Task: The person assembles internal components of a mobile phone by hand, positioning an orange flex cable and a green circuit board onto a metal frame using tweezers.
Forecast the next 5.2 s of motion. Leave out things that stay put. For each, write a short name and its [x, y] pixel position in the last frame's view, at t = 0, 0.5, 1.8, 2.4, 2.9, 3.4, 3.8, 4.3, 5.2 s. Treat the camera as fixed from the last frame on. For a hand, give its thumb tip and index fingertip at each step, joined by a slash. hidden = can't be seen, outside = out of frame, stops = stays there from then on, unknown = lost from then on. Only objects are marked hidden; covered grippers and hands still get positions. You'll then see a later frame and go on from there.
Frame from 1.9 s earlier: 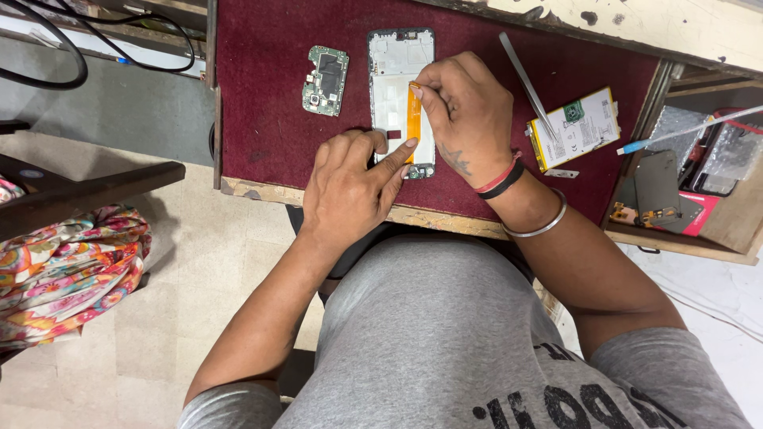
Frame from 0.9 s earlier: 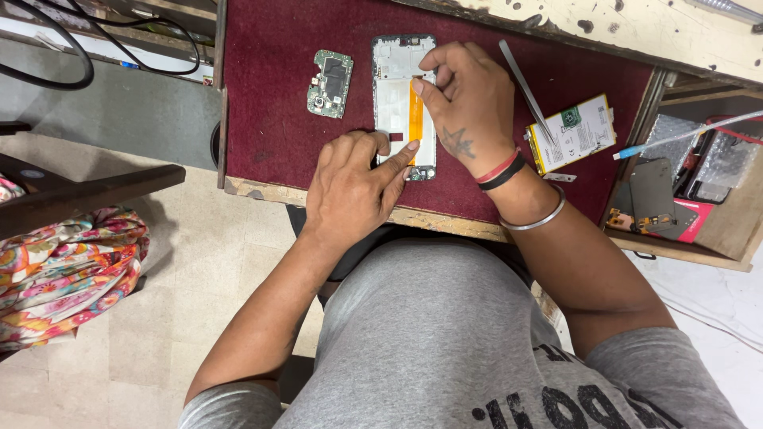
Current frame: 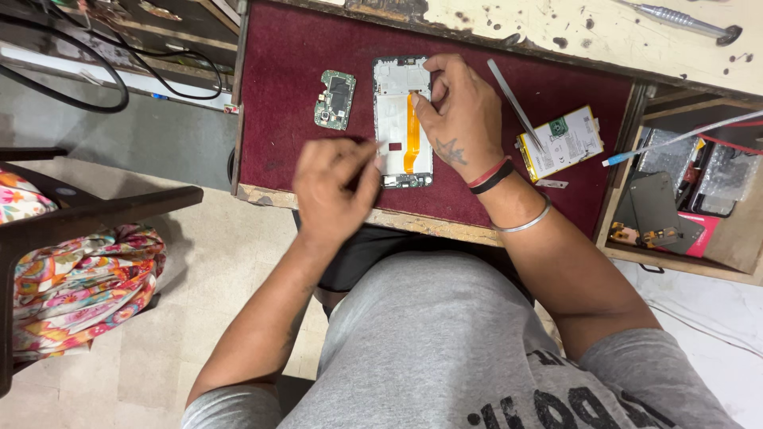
green circuit board: [335, 100] [357, 107] [365, 118] [353, 81] [348, 67] [317, 61] [314, 63] [317, 71] [342, 90]
metal phone frame: [403, 122] [403, 122] [403, 122] [403, 122] [396, 146] [391, 135] [394, 134] [390, 136] [382, 141]
left hand: [382, 158]/[377, 138] [358, 127]/[323, 80] [350, 121]/[341, 103] [339, 81]/[334, 68] [341, 71]/[335, 45] [325, 62]/[320, 34] [326, 59]/[317, 40] [334, 62]/[321, 47] [345, 80]/[340, 63]
right hand: [415, 96]/[430, 69] [434, 93]/[445, 60] [442, 103]/[446, 86] [434, 96]/[436, 73] [394, 103]/[391, 80] [385, 81]/[387, 65] [372, 86]/[379, 67] [380, 77]/[391, 72] [389, 74]/[400, 72]

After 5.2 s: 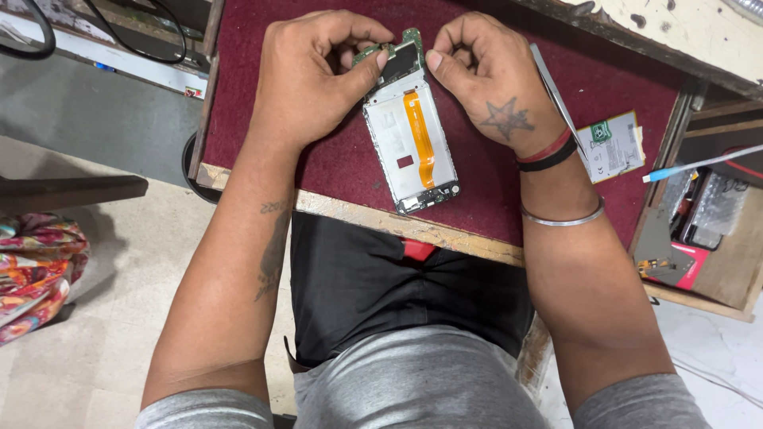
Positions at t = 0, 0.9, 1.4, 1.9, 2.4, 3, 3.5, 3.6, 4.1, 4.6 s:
green circuit board: [396, 60] [398, 69] [400, 74] [399, 76] [399, 76] [397, 79] [396, 78] [396, 78] [393, 72] [395, 69]
left hand: [383, 54]/[383, 33] [384, 49]/[386, 38] [382, 58]/[389, 40] [381, 60]/[386, 40] [380, 57]/[386, 40] [384, 62]/[386, 45] [382, 62]/[383, 47] [382, 61]/[383, 47] [396, 77]/[389, 37] [400, 78]/[393, 39]
right hand: [430, 59]/[441, 59] [418, 59]/[422, 35] [421, 55]/[421, 37] [422, 58]/[423, 40] [422, 58]/[425, 38] [422, 66]/[422, 42] [424, 69]/[422, 44] [424, 68]/[422, 45] [423, 62]/[423, 42] [430, 64]/[428, 46]

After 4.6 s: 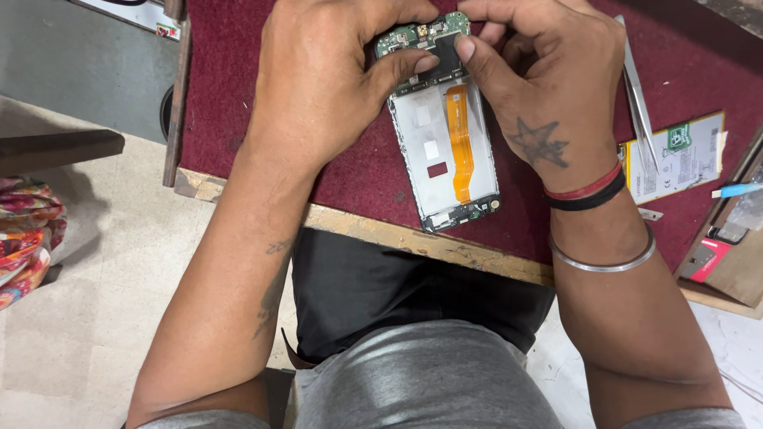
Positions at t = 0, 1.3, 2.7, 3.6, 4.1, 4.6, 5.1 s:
orange flex cable: [461, 143] [471, 155] outside outside outside outside outside
green circuit board: [426, 49] [454, 59] hidden outside hidden hidden hidden
metal phone frame: [441, 129] [462, 145] hidden outside outside outside outside
left hand: [431, 63]/[427, 9] [454, 83]/outside unknown
right hand: [472, 40]/[473, 17] [459, 76]/[496, 14] unknown

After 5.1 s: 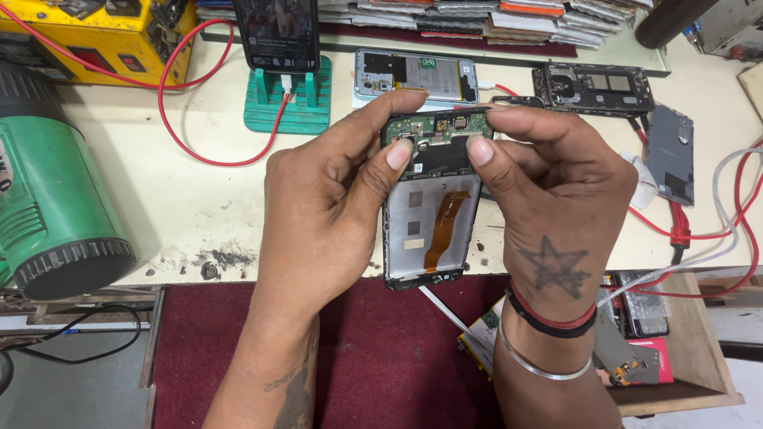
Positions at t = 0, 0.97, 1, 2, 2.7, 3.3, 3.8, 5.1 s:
orange flex cable: [442, 231] [438, 228] [436, 227] [434, 223] [432, 220] [431, 214] stops
green circuit board: [436, 143] [438, 141] [437, 141] [433, 130] [409, 119] stops
metal phone frame: [430, 203] [430, 200] [429, 199] [424, 193] [415, 187] stops
left hand: [408, 144]/[412, 95] [441, 155]/[415, 88] [441, 154]/[414, 87] [430, 136]/[406, 69] [428, 134]/[391, 63] [425, 129]/[387, 65] [430, 131]/[391, 65] [429, 134]/[389, 70]
right hand: [476, 143]/[501, 119] [476, 141]/[522, 122] [474, 140]/[520, 125] [457, 152]/[487, 99] [484, 148]/[468, 92] [474, 149]/[462, 103] [472, 148]/[462, 107] [461, 144]/[468, 102]

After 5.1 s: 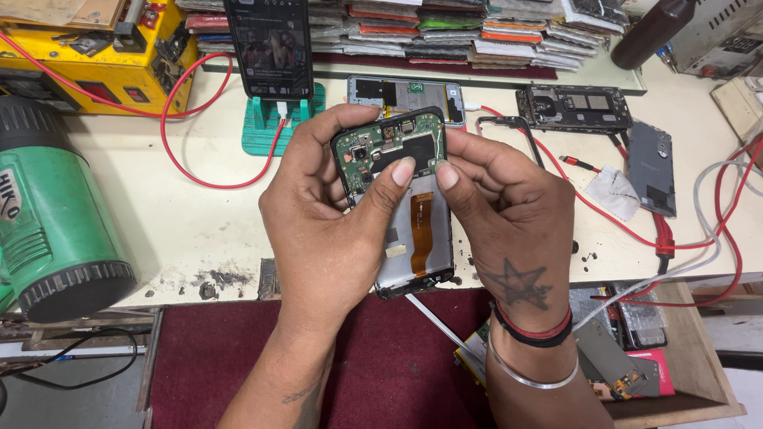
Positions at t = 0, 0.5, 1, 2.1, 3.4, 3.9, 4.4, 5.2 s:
orange flex cable: [421, 234] [423, 235] [424, 235] [426, 240] [413, 251] [425, 246] [445, 250] [438, 269]
green circuit board: [391, 153] [397, 154] [398, 153] [402, 162] [403, 171] [387, 175] [396, 182] [386, 210]
metal phone frame: [403, 206] [407, 208] [409, 208] [411, 214] [402, 226] [408, 230] [425, 235] [416, 254]
left hand: [408, 163]/[370, 112] [417, 165]/[381, 113] [418, 163]/[382, 109] [424, 171]/[391, 123] [422, 181]/[397, 138] [417, 177]/[406, 145] [427, 182]/[422, 159] [402, 203]/[404, 178]
right hand: [440, 170]/[444, 134] [450, 164]/[465, 111] [450, 169]/[458, 128] [457, 161]/[458, 135] [448, 169]/[448, 136] [433, 165]/[425, 137] [440, 174]/[433, 145] [419, 196]/[424, 181]

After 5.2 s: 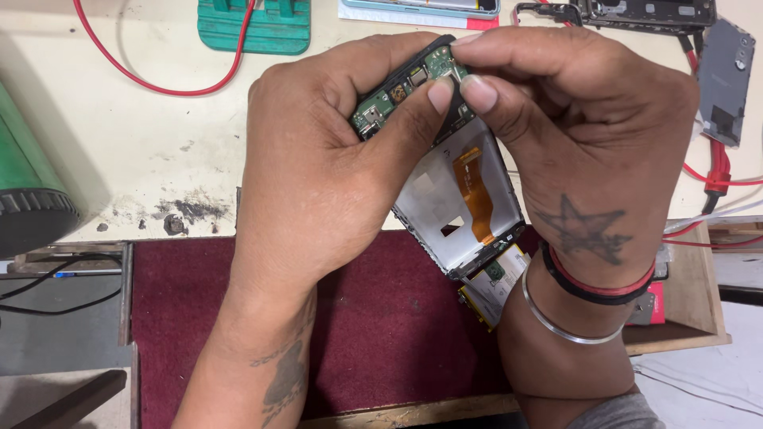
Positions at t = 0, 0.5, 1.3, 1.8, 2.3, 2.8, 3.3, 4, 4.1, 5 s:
orange flex cable: [476, 197] [467, 192] [462, 195] [459, 191] [452, 174] hidden hidden hidden hidden hidden
green circuit board: [414, 95] [406, 92] [397, 93] [401, 92] [420, 78] [433, 85] [439, 81] [432, 79] [433, 77] [430, 73]
metal phone frame: [447, 170] [440, 167] [435, 170] [434, 169] [438, 154] [441, 95] [445, 88] [440, 88] [441, 86] [439, 80]
left hand: [444, 88]/[453, 42] [432, 95]/[439, 61] [434, 77]/[435, 43] [434, 76]/[438, 36] [460, 70]/[461, 15] [446, 80]/[451, 22] [444, 83]/[436, 5] [440, 81]/[441, 17] [440, 81]/[439, 37] [437, 73]/[443, 16]
right hand: [471, 78]/[482, 52] [462, 87]/[469, 63] [452, 83]/[462, 65] [459, 81]/[477, 47] [479, 49]/[502, 22] [492, 49]/[511, 22] [498, 39]/[515, 20] [488, 39]/[510, 24] [489, 35]/[509, 24] [493, 35]/[515, 10]

